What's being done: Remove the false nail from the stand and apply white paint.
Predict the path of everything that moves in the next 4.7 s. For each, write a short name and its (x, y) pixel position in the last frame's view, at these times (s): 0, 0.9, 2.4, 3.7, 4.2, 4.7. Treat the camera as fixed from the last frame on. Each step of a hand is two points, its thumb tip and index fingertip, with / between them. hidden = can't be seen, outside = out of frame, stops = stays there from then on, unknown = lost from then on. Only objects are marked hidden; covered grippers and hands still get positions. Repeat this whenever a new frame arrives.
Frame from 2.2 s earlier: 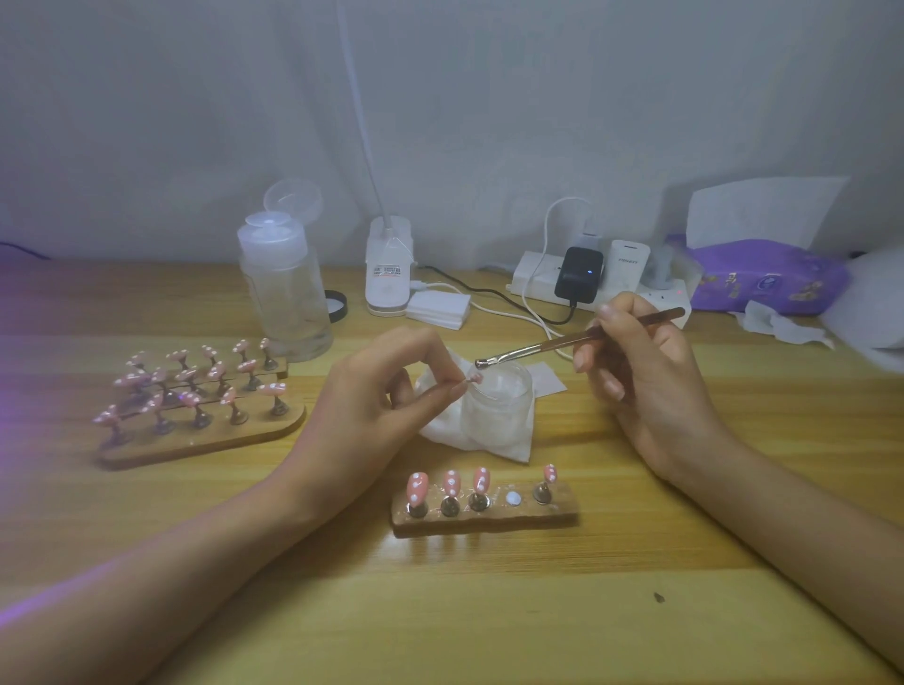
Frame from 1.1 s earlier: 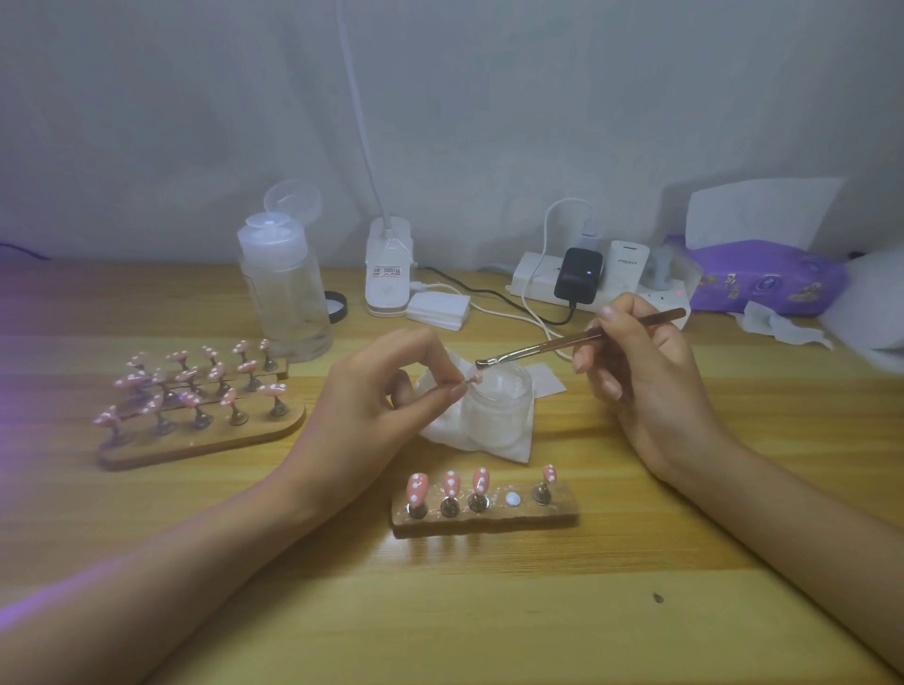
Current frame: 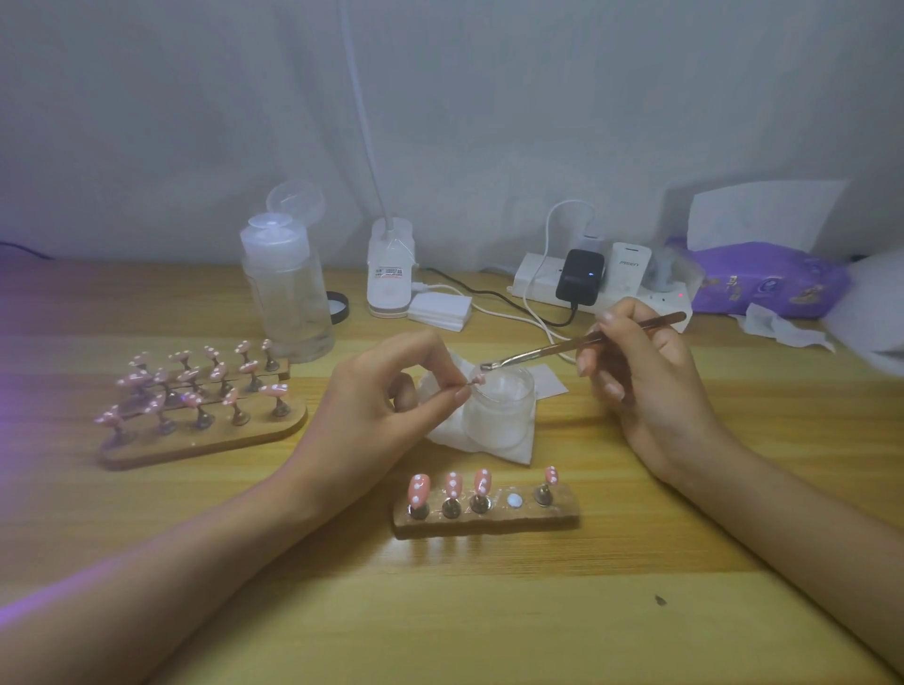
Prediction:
right hand: (597, 307)/(607, 336) (601, 302)/(614, 336) (593, 312)/(609, 343) (615, 306)/(618, 323) (603, 306)/(601, 335) (602, 302)/(602, 337)

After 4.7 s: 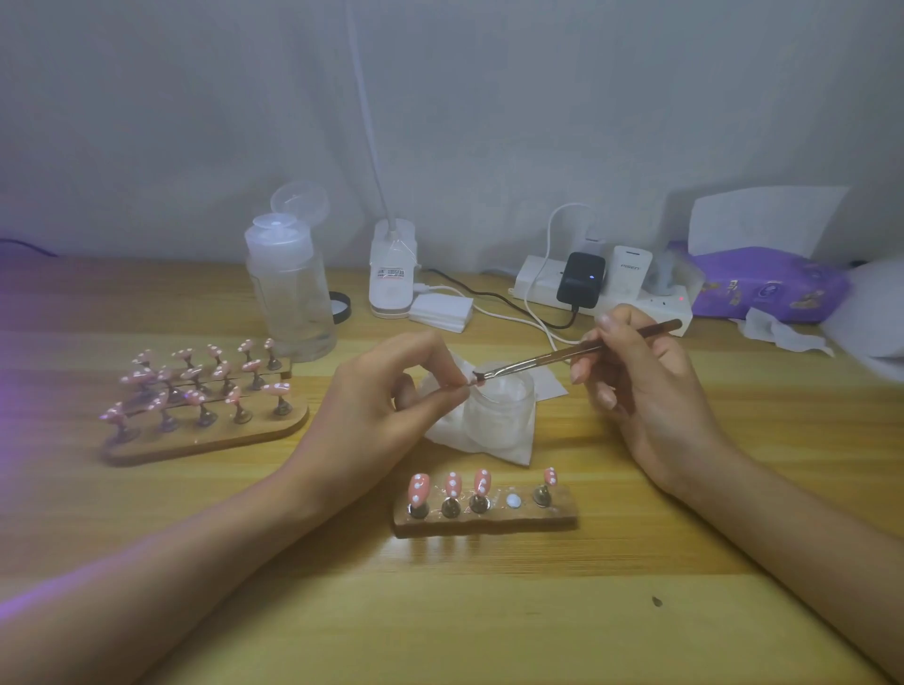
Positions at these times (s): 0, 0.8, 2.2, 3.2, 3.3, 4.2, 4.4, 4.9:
brown-handled nail art brush: (578, 350) (586, 346) (593, 353) (599, 348) stops
pink false nail with white dots: (475, 381) (475, 377) (534, 488) hidden hidden (512, 477) stops
pink false nail with white dots: (551, 477) (551, 477) (551, 477) (551, 481) (545, 466) (481, 314) (440, 335) (453, 333)
left hand: (465, 391)/(452, 398) (464, 389)/(449, 401) (532, 501)/(536, 490) (557, 496)/(539, 487) (541, 468)/(533, 481) (496, 328)/(484, 336) (449, 343)/(448, 345) (448, 349)/(459, 344)
right hand: (599, 306)/(599, 340) (605, 305)/(607, 339) (608, 315)/(608, 344) (618, 312)/(612, 339) (618, 312)/(614, 339) (624, 306)/(618, 334) (626, 302)/(620, 331) (624, 303)/(616, 340)

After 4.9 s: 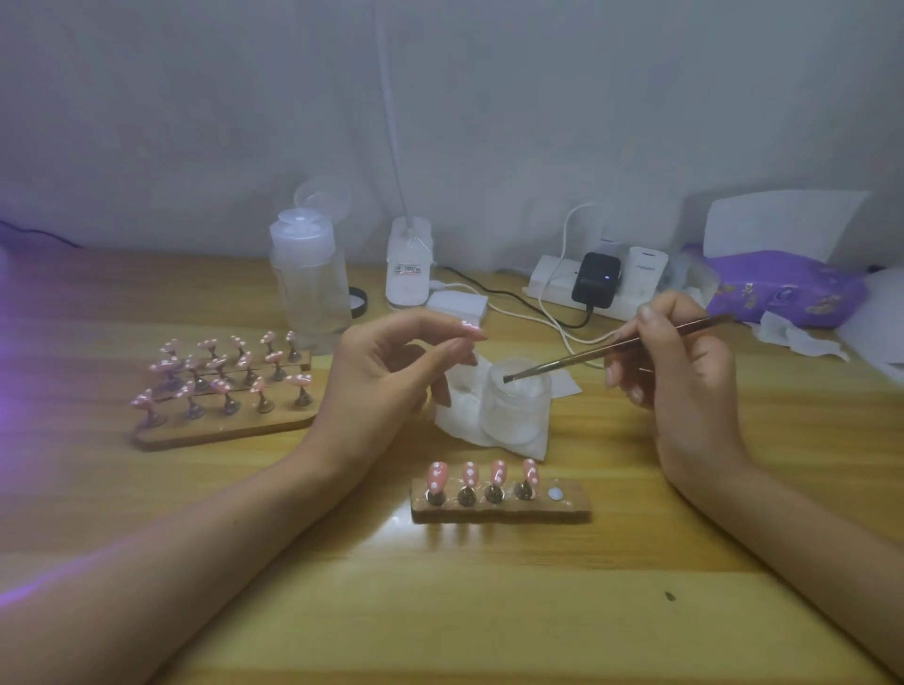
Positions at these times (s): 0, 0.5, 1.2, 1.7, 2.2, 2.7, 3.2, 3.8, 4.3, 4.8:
brown-handled nail art brush: (616, 347) (600, 348) (608, 344) (596, 342) stops
pink false nail with white dots: (472, 329) (479, 340) (490, 363) (491, 370) stops
left hand: (468, 344)/(478, 340) (474, 354)/(476, 351) (478, 371)/(475, 371) (481, 377)/(473, 381) stops
right hand: (642, 303)/(633, 339) (592, 309)/(585, 352) (633, 308)/(626, 335) (621, 305)/(613, 334) stops

